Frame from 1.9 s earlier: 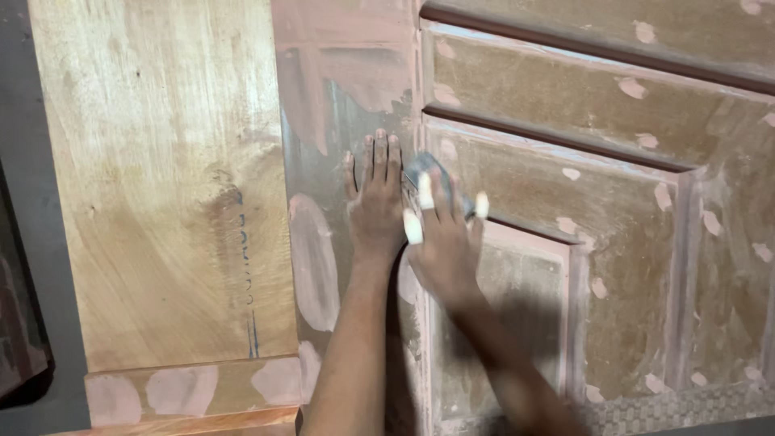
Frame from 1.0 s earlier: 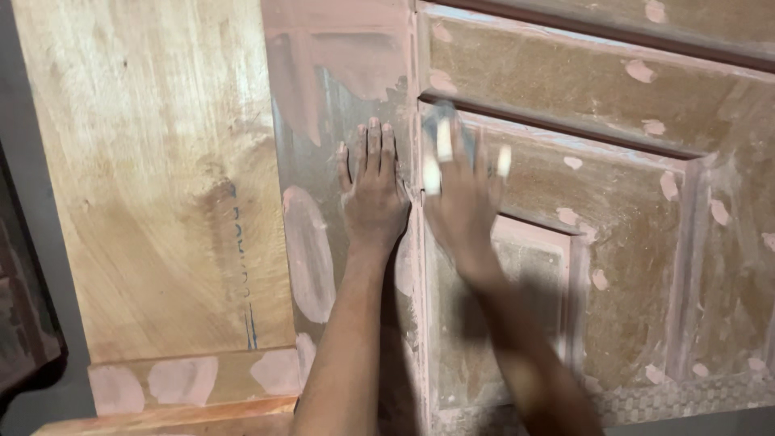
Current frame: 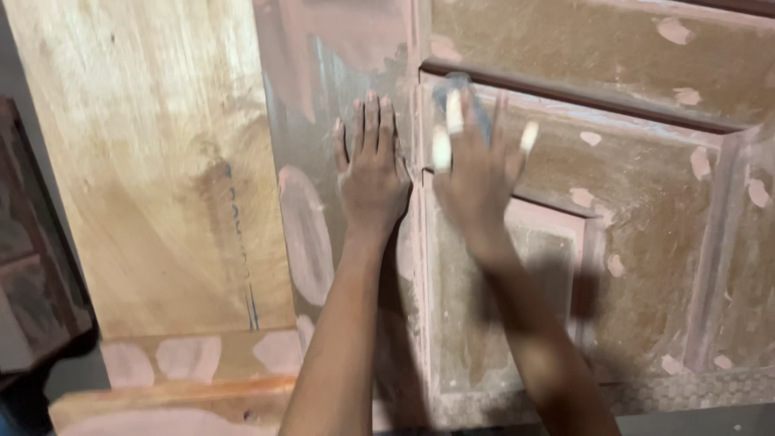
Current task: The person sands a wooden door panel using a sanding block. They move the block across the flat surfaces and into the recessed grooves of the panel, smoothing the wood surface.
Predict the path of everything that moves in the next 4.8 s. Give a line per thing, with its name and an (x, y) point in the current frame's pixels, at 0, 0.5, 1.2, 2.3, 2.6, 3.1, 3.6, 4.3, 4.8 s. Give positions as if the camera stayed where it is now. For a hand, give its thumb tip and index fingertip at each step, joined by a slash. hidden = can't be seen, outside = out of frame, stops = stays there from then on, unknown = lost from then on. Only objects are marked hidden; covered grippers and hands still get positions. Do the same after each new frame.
small gray sanding block: (464, 107) (450, 133) (455, 157) (460, 157) (458, 143) (469, 147) (457, 147) (467, 155) (483, 159)
left hand: (396, 143)/(384, 104) (397, 142)/(383, 102) (397, 135)/(384, 93) (394, 137)/(381, 96) (392, 133)/(380, 93) stops
right hand: (453, 169)/(448, 118) (432, 174)/(439, 123) (433, 187)/(444, 145) (443, 199)/(446, 149) (439, 183)/(438, 145) (440, 184)/(447, 140) (436, 193)/(436, 150) (443, 193)/(445, 151) (451, 201)/(461, 152)

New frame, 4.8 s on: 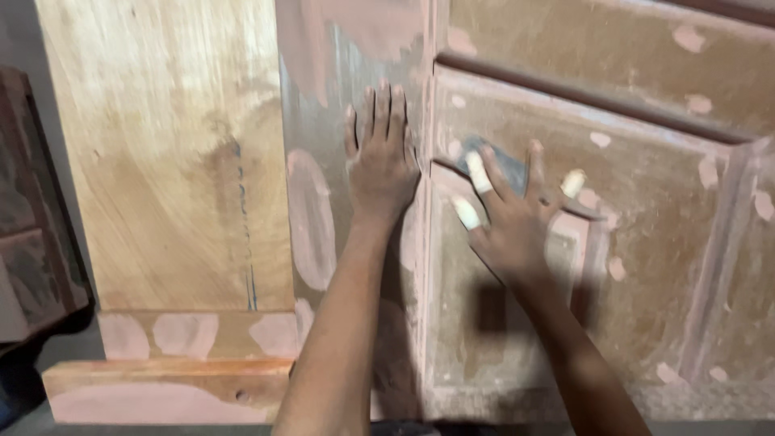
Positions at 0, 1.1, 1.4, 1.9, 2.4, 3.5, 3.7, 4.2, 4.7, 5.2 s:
small gray sanding block: (492, 165) (453, 147) (464, 146) (465, 158) (469, 126) (464, 92) (466, 146) (459, 95) (484, 109) (445, 112)
right hand: (457, 204)/(470, 156) (425, 190)/(435, 153) (433, 183)/(442, 142) (434, 195)/(443, 150) (443, 168)/(450, 131) (450, 148)/(444, 95) (438, 178)/(445, 132) (434, 149)/(440, 115) (458, 144)/(468, 99) (402, 144)/(409, 117)

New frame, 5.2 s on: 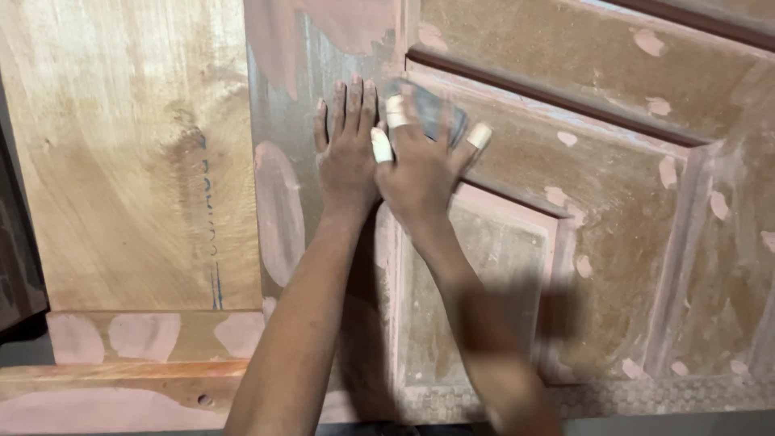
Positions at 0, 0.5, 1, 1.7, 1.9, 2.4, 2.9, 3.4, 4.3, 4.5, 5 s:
small gray sanding block: (425, 111) (447, 103) (446, 101) (436, 130) (445, 96) (447, 116) (596, 150) (510, 135) (523, 146) (618, 175) (621, 173)
left hand: (382, 126)/(368, 84) (378, 125)/(365, 81) (383, 125)/(370, 84) (381, 124)/(366, 80) (382, 125)/(367, 85) (381, 126)/(366, 83) (381, 128)/(367, 85) (381, 131)/(367, 89) (475, 186)/(485, 136) (632, 236)/(636, 180) (626, 221)/(629, 180)
right hand: (383, 142)/(390, 116) (420, 129)/(429, 105) (428, 160)/(432, 100) (406, 165)/(425, 122) (403, 126)/(422, 96) (413, 169)/(422, 134) (545, 180)/(574, 145) (488, 178)/(494, 157) (673, 206)/(700, 181) (687, 214)/(711, 190) (686, 204)/(698, 184)

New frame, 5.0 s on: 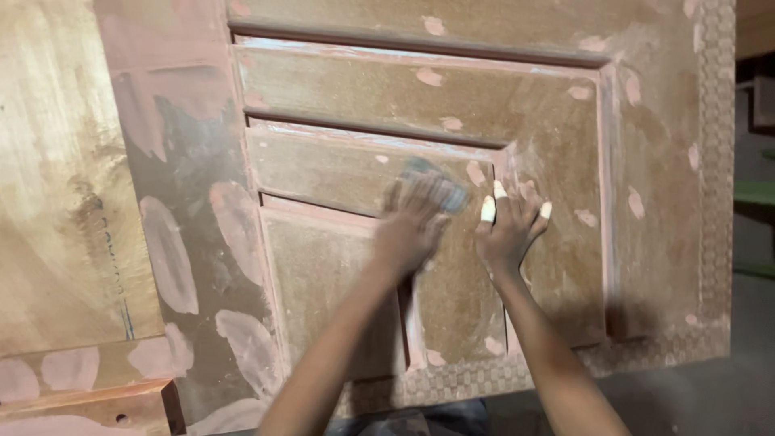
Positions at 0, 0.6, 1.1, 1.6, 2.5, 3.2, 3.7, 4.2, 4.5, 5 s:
small gray sanding block: (434, 184) (304, 171) (391, 201) (419, 193) (312, 271) (298, 343) (315, 345) (285, 341) (349, 292) (384, 317)
left hand: (444, 224)/(443, 189) (344, 192)/(309, 162) (400, 231)/(392, 194) (434, 225)/(424, 191) (314, 279)/(295, 264) (342, 351)/(306, 313) (359, 356)/(317, 316) (332, 350)/(293, 315) (398, 322)/(354, 280) (388, 341)/(386, 310)
right hand: (487, 203)/(497, 185) (488, 201)/(497, 181) (489, 204)/(496, 178) (486, 198)/(492, 176) (485, 189)/(491, 170) (489, 196)/(496, 164) (486, 197)/(490, 162) (493, 204)/(492, 166) (493, 195)/(492, 159) (489, 180)/(496, 150)

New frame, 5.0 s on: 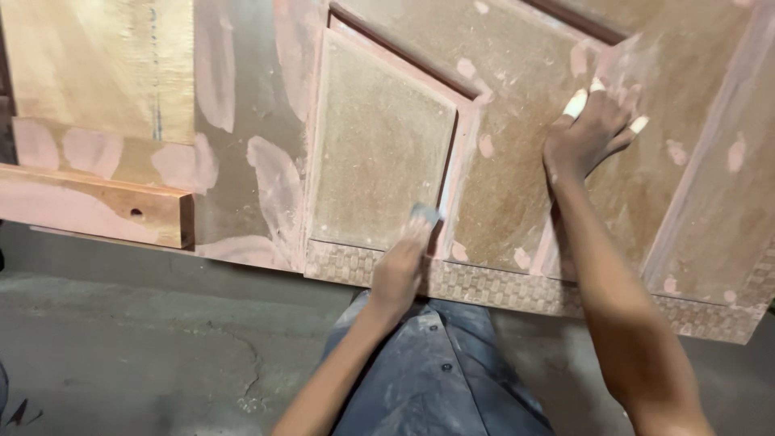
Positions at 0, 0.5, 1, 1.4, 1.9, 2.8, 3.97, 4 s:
small gray sanding block: (420, 228) (439, 254) (494, 250) (486, 264) (508, 290) (521, 131) (491, 115) (497, 116)
left hand: (416, 253)/(424, 222) (442, 283)/(440, 252) (404, 236)/(459, 204) (470, 289)/(478, 266) (484, 317)/(479, 271) (402, 169)/(394, 160) (388, 70)/(365, 27) (388, 68)/(365, 24)
right hand: (571, 117)/(593, 82) (474, 243)/(466, 243) (497, 253)/(497, 249) (526, 259)/(515, 248) (524, 276)/(511, 267) (500, 151)/(518, 120) (470, 148)/(467, 103) (475, 149)/(472, 102)

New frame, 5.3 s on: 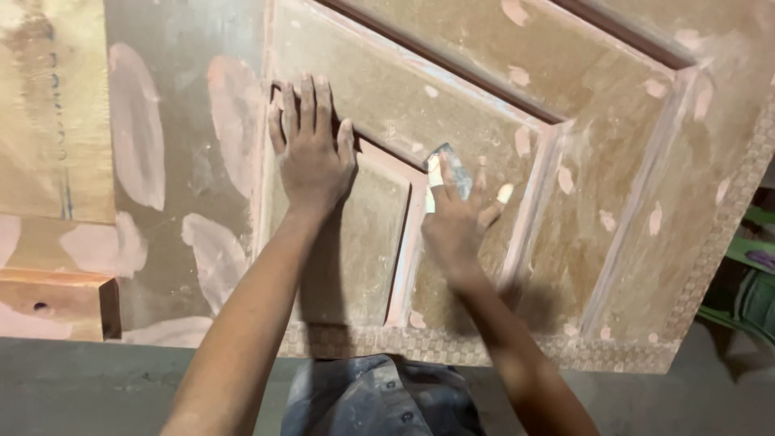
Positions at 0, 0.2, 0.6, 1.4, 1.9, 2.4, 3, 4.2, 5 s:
small gray sanding block: (449, 173) (421, 156) (446, 169) (442, 168) (423, 151) (468, 124) (428, 97) (373, 75) (334, 28)
left hand: (348, 124)/(320, 78) (351, 126)/(324, 81) (352, 129)/(322, 82) (349, 128)/(319, 80) (346, 130)/(316, 84) (346, 127)/(313, 80) (343, 129)/(313, 83) (293, 136)/(281, 89) (260, 93)/(215, 46)
right hand: (433, 193)/(430, 151) (412, 195)/(405, 148) (420, 205)/(423, 161) (408, 199)/(423, 158) (396, 177)/(406, 145) (430, 155)/(439, 114) (399, 126)/(403, 99) (332, 97)/(348, 53) (287, 76)/(305, 35)

